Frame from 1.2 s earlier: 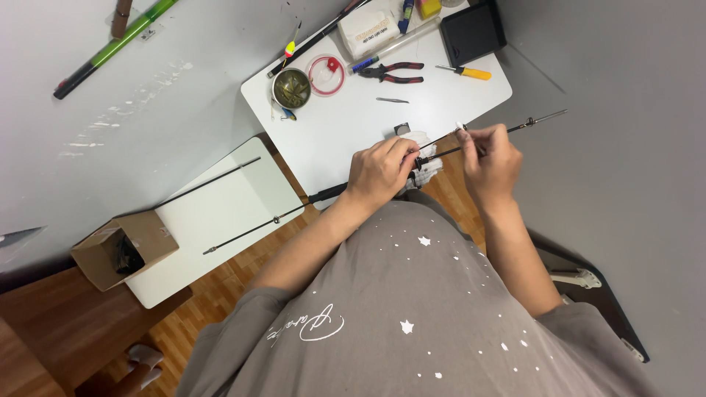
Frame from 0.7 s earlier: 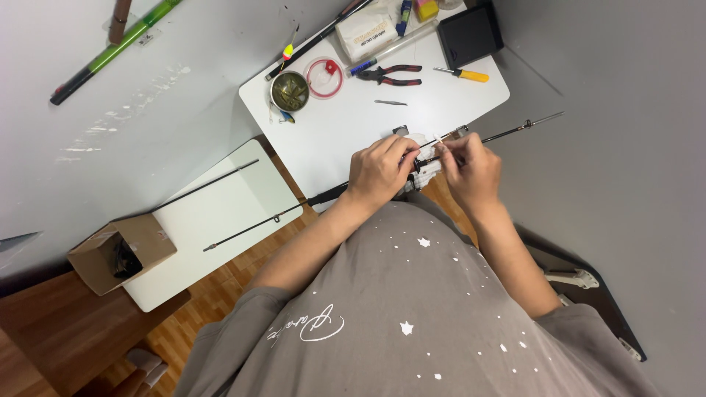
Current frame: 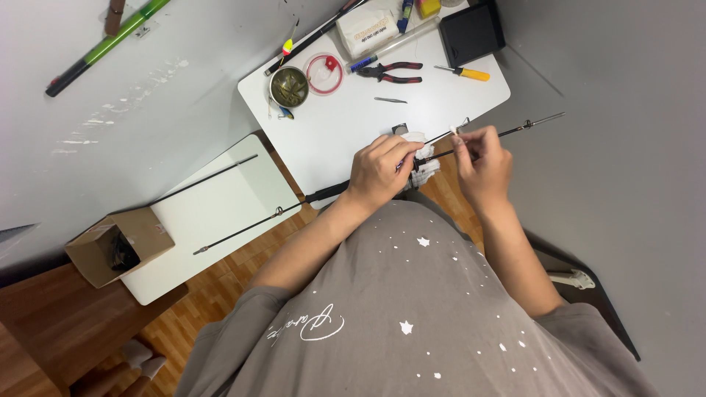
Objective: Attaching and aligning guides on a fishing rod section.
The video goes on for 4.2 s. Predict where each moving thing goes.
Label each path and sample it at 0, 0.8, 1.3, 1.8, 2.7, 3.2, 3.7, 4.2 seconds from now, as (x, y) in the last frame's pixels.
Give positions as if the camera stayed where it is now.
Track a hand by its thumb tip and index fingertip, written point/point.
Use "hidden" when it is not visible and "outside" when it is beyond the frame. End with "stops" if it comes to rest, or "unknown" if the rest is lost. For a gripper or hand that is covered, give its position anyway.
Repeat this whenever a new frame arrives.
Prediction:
thin black fishing rod section with guides: (333, 189) (378, 163) (394, 154) (397, 155) (403, 153) (400, 155) (410, 151) (409, 152)
white cotton swab: (458, 137) (477, 126) (528, 106) (548, 106) (454, 139) (459, 141) (455, 143) (450, 144)
right hand: (457, 136)/(468, 141) (472, 126)/(474, 128) (519, 107)/(518, 104) (548, 109)/(551, 115) (456, 138)/(462, 140) (458, 140)/(463, 142) (455, 143)/(460, 144) (450, 145)/(454, 143)

